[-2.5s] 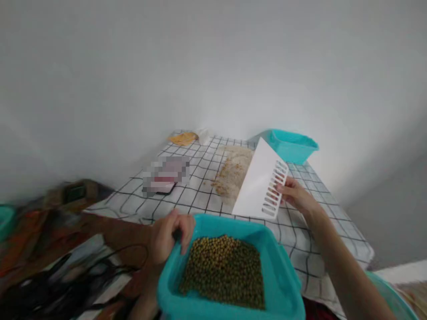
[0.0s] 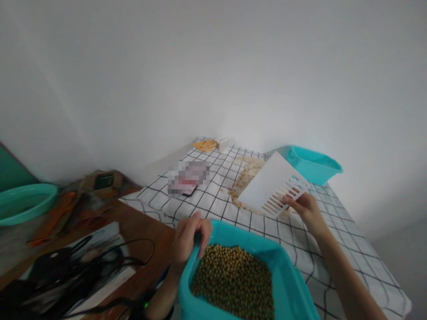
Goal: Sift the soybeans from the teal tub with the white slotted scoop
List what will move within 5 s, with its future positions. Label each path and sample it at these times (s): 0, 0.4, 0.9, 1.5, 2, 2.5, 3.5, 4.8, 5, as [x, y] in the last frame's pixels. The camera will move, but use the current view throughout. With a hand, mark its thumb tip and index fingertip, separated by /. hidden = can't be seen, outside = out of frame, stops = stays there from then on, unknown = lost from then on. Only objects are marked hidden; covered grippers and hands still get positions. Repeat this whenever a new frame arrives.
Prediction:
white slotted scoop: [274, 186] [270, 190] [271, 189] [270, 192] [269, 193] [268, 194] [261, 203] [264, 202] [267, 201]
teal tub of soybeans: [244, 276] [240, 268] [242, 270] [244, 273] [244, 274] [244, 276] [244, 280] stops
right hand: [282, 198]/[282, 201] [281, 198]/[278, 200] [281, 200]/[277, 198] [282, 203]/[277, 203] [281, 205]/[277, 204] [281, 207]/[277, 205] [273, 210]/[270, 211] [276, 213]/[276, 217] [282, 207]/[279, 211]

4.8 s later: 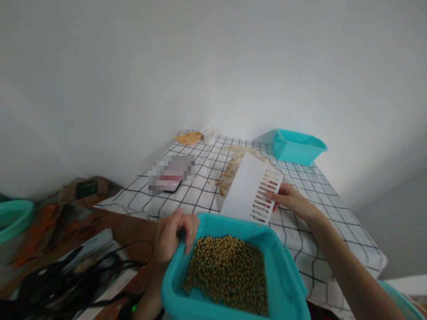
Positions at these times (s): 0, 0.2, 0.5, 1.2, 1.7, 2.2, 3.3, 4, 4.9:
white slotted scoop: [252, 189] [254, 187] [257, 180] [265, 170] [259, 164] [240, 168] [243, 185] [243, 185] [228, 186]
teal tub of soybeans: [234, 269] [234, 269] [233, 268] [232, 263] [232, 262] [231, 263] [228, 266] [226, 266] [216, 266]
left hand: [187, 208]/[188, 246] [185, 208]/[188, 246] [184, 207]/[189, 246] [181, 207]/[187, 247] [180, 207]/[186, 246] [180, 207]/[187, 247] [178, 207]/[184, 247] [176, 206]/[180, 247] [163, 205]/[170, 245]
right hand: [264, 198]/[264, 202] [269, 192]/[267, 195] [269, 187]/[267, 189] [272, 178]/[273, 182] [264, 175]/[265, 179] [250, 179]/[250, 183] [253, 191]/[253, 194] [256, 188]/[254, 192] [240, 192]/[241, 193]

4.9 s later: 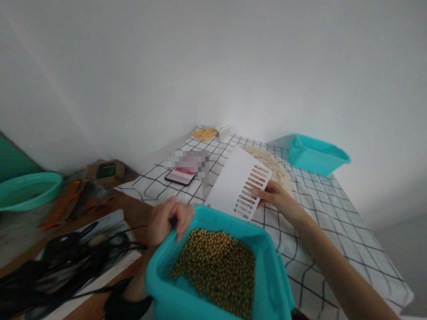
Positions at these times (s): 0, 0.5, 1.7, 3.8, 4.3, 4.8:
white slotted scoop: [239, 185] [270, 174] [258, 184] [283, 177] [277, 184] [266, 192]
teal tub of soybeans: [220, 264] [220, 265] [231, 269] stops
left hand: [175, 195]/[178, 235] [179, 195]/[177, 235] [186, 200]/[187, 239] stops
right hand: [251, 193]/[251, 194] [280, 182]/[278, 184] [271, 192]/[271, 197] [293, 186]/[293, 189] [291, 191]/[293, 195] [280, 196]/[275, 197]

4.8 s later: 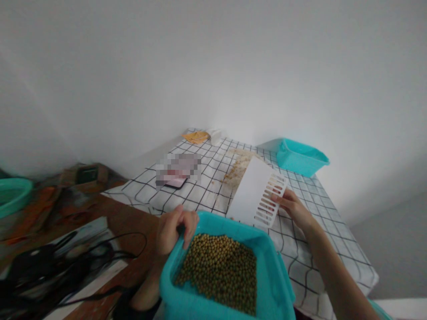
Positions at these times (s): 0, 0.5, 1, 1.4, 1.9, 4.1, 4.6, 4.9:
white slotted scoop: [258, 194] [258, 192] [266, 181] [247, 182] [259, 181] [228, 155] [224, 161] [234, 154]
teal tub of soybeans: [226, 268] [228, 270] [228, 269] [227, 263] [226, 262] hidden [205, 254] [206, 256]
right hand: [270, 197]/[265, 198] [270, 197]/[268, 200] [279, 188]/[274, 189] [258, 190]/[256, 194] [263, 189]/[262, 196] [237, 159]/[235, 159] [234, 164]/[233, 167] [240, 159]/[237, 161]

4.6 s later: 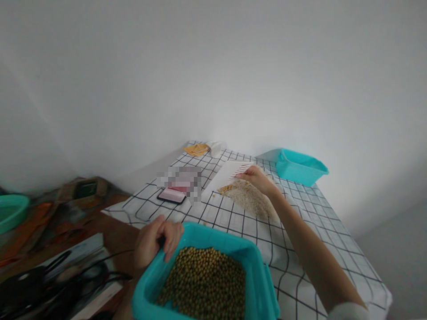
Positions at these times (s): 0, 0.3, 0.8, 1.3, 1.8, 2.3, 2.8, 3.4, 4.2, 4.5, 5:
white slotted scoop: [225, 174] [234, 167] [241, 172] [237, 179] [227, 200] [249, 185] [245, 172] [241, 175] [232, 176] [234, 178] [234, 183]
left hand: [167, 214]/[166, 253] [167, 213]/[167, 252] [170, 212]/[166, 254] [169, 213]/[166, 254] [171, 215]/[168, 252] [171, 213]/[165, 252] [176, 217]/[173, 255] [161, 213]/[159, 250] stops
right hand: [235, 176]/[234, 179] [241, 172]/[238, 173] [248, 181]/[247, 181] [244, 188]/[242, 187] [239, 202]/[236, 201] [259, 188]/[256, 185] [251, 177]/[251, 180] [247, 182]/[246, 183] [239, 184]/[237, 186] [244, 187]/[242, 187] [243, 191]/[241, 190]

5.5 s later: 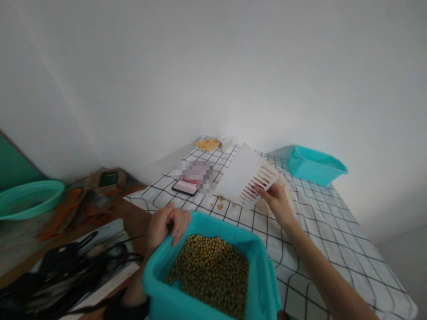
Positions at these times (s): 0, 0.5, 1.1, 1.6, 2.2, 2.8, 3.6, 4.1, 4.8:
white slotted scoop: [245, 176] [242, 178] [234, 191] [237, 193] [258, 176] [248, 179] [244, 182] [246, 180] [243, 183]
right hand: [254, 187]/[252, 186] [251, 190]/[249, 188] [246, 195]/[244, 194] [249, 199]/[247, 193] [264, 182]/[264, 182] [257, 186]/[256, 185] [253, 190]/[251, 187] [254, 189]/[252, 186] [251, 190]/[249, 190]

